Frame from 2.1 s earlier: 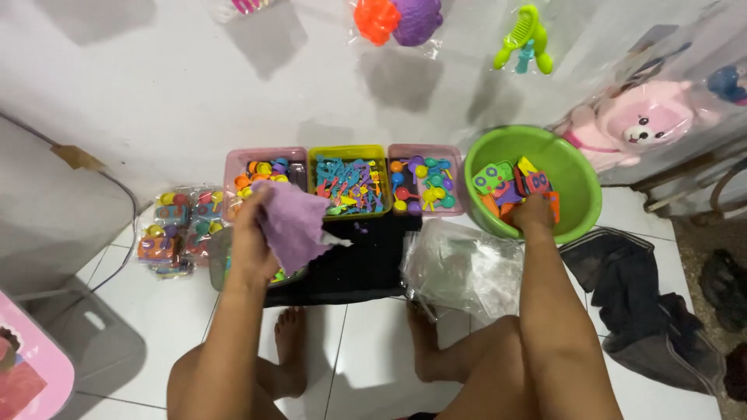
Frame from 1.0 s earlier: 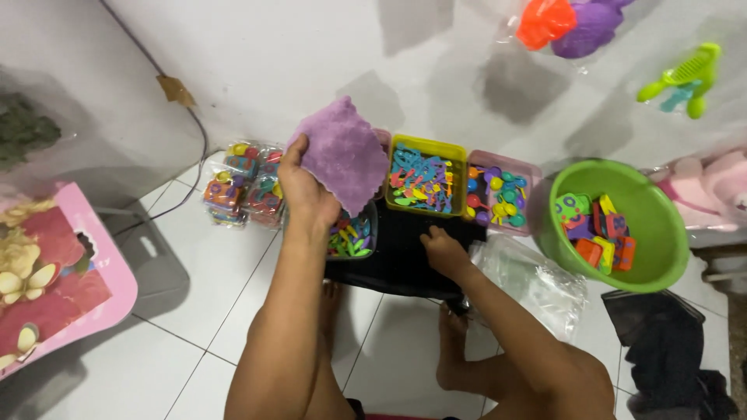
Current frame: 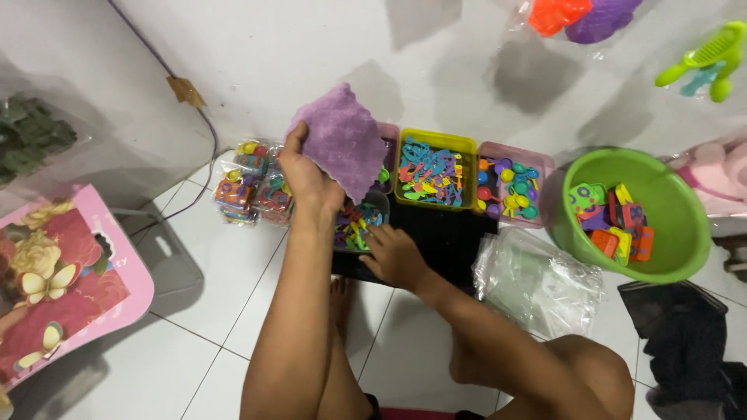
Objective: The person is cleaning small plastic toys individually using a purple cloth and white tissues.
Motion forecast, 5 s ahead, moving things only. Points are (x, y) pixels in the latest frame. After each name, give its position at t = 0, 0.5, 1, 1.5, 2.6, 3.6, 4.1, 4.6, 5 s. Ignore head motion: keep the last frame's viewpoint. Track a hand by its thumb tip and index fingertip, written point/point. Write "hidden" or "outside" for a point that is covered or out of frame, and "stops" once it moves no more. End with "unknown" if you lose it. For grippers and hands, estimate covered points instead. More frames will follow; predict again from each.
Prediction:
purple cloth with grey-white backing: (343, 140) (375, 158) (402, 165) (450, 184) (467, 220) (517, 196) (518, 189) (485, 218) (489, 216)
orange toy stove: (605, 243) (605, 243) (571, 215) (521, 174) (461, 192) (480, 200) (486, 189) (472, 192) (468, 187)
left hand: (296, 120)/(309, 114) (328, 131)/(354, 126) (357, 134)/(383, 135) (416, 148)/(447, 152) (469, 192)/(459, 172) (491, 225)/(484, 168) (497, 215)/(484, 157) (487, 218)/(477, 156) (488, 218)/(477, 156)
right hand: (359, 255)/(363, 237) (601, 209)/(608, 215) (606, 234)/(612, 235) (506, 178)/(540, 156) (497, 198)/(493, 190) (497, 182)/(505, 199) (511, 186)/(503, 187) (492, 198)/(476, 199) (489, 201)/(473, 209)

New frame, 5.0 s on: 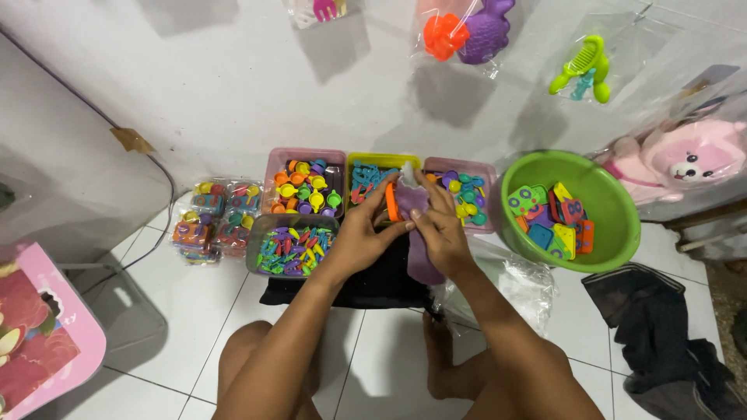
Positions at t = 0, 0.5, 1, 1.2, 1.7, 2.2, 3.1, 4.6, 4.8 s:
purple cloth with grey-white backing: (417, 228) (412, 199) (402, 210) (402, 212) (411, 233) (416, 219) (426, 208) (409, 244) (413, 234)
orange toy stove: (392, 203) (394, 217) (388, 221) (389, 225) (389, 209) (380, 199) (383, 210) (395, 231) (397, 229)
left hand: (413, 229)/(396, 173) (379, 192)/(401, 201) (375, 185)/(394, 218) (381, 187)/(395, 227) (381, 188)/(398, 201) (360, 179)/(385, 191) (370, 180)/(390, 195) (394, 196)/(412, 215) (399, 196)/(410, 189)
right hand: (413, 213)/(403, 222) (418, 212)/(409, 216) (406, 217)/(390, 198) (406, 218)/(390, 201) (422, 206)/(413, 176) (439, 201)/(431, 225) (447, 198)/(438, 221) (414, 207)/(412, 204) (415, 208)/(414, 205)

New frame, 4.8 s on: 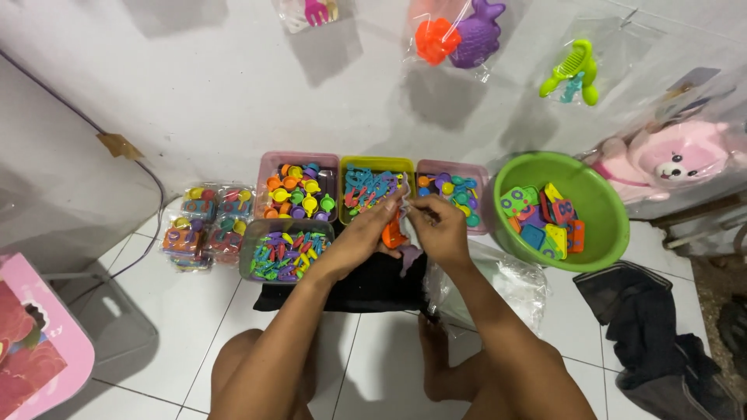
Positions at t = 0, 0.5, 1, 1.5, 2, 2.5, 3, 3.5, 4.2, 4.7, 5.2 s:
purple cloth with grey-white backing: (409, 236) (403, 224) (420, 199) (404, 241) (399, 240) (399, 232) (394, 238) (403, 227) (400, 229) (390, 201) (399, 221)
orange toy stove: (392, 231) (392, 241) (385, 207) (386, 204) (385, 203) (382, 198) (384, 191) (364, 194) (374, 195) (369, 200) (378, 202)
left hand: (394, 198)/(405, 191) (393, 195)/(410, 217) (393, 198)/(381, 179) (401, 231)/(380, 171) (387, 219)/(380, 171) (396, 216)/(375, 178) (389, 205)/(368, 171) (352, 191)/(346, 174) (359, 195)/(364, 171) (363, 205)/(369, 186) (366, 192)/(378, 181)
right hand: (409, 210)/(409, 207) (403, 219)/(402, 215) (446, 191)/(446, 190) (395, 230)/(400, 231) (409, 220)/(409, 222) (400, 219)/(407, 208) (406, 217)/(411, 211) (429, 204)/(424, 203) (415, 211)/(410, 211) (385, 231)/(381, 199) (405, 216)/(392, 209)

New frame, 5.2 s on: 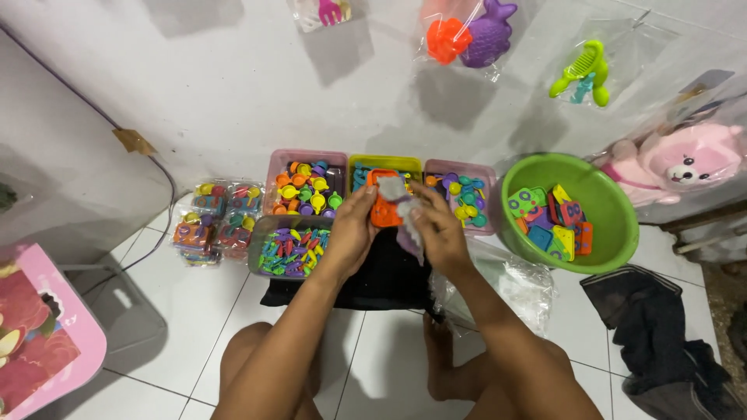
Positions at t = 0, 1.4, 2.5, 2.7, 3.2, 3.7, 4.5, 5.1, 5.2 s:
purple cloth with grey-white backing: (405, 217) (391, 225) (399, 240) (394, 252) (416, 234) (401, 220) (391, 228) (416, 244) (412, 240)
orange toy stove: (384, 198) (383, 215) (390, 193) (399, 190) (393, 198) (393, 206) (382, 210) stops
left hand: (373, 188)/(385, 177) (376, 192)/(380, 221) (372, 188)/(386, 175) (374, 194)/(387, 183) (379, 184)/(397, 196) (383, 196)/(396, 207) (373, 189)/(385, 206) (371, 191)/(387, 185) (369, 192)/(384, 186)
right hand: (411, 212)/(399, 205) (394, 243)/(385, 234) (404, 229)/(394, 220) (400, 233)/(390, 226) (443, 210)/(435, 210) (404, 230)/(389, 211) (396, 236)/(380, 222) (443, 207)/(435, 201) (432, 219)/(424, 211)

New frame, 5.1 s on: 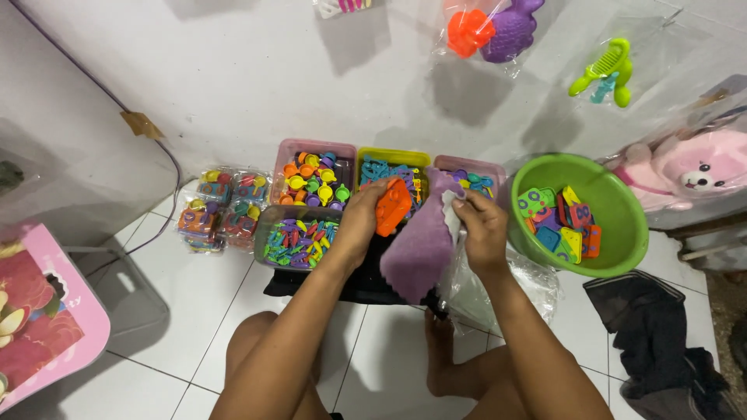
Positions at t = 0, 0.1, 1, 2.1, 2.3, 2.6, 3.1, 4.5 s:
purple cloth with grey-white backing: (425, 239) (422, 234) (418, 246) (414, 234) (419, 221) (419, 245) (422, 231) (420, 216)
orange toy stove: (392, 207) (391, 208) (404, 230) (403, 210) (398, 204) (409, 223) (404, 221) (402, 209)
left hand: (382, 183)/(397, 177) (380, 185)/(395, 179) (402, 193)/(415, 224) (402, 181)/(409, 206) (388, 170)/(401, 201) (403, 189)/(411, 225) (400, 180)/(412, 219) (400, 187)/(422, 199)
right hand: (454, 202)/(446, 196) (442, 214)/(435, 206) (419, 215)/(419, 212) (421, 209)/(423, 208) (433, 202)/(432, 199) (417, 212)/(421, 212) (431, 203)/(430, 201) (414, 211)/(415, 203)

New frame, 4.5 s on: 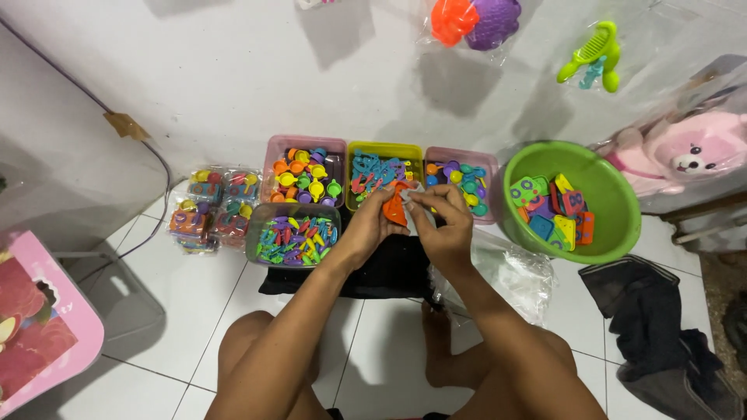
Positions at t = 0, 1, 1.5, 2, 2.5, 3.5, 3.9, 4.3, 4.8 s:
purple cloth with grey-white backing: (414, 210) (394, 241) (399, 233) (389, 241) (399, 229) (403, 225) (401, 223) (390, 234) (389, 246)
orange toy stove: (396, 204) (400, 190) (395, 186) (393, 187) (390, 185) (390, 202) (384, 198) (392, 190) (396, 194)
left hand: (393, 181)/(416, 193) (391, 195)/(393, 156) (377, 183)/(381, 156) (391, 181)/(379, 149) (374, 180)/(383, 151) (373, 173)/(398, 175) (370, 172)/(397, 169) (378, 188)/(393, 161) (382, 203)/(395, 167)
right hand: (408, 205)/(409, 197) (391, 220)/(392, 215) (386, 228)/(392, 204) (394, 218)/(392, 210) (408, 216)/(408, 212) (403, 214)/(394, 209) (413, 217)/(406, 210) (381, 237)/(378, 218) (396, 227)/(393, 229)

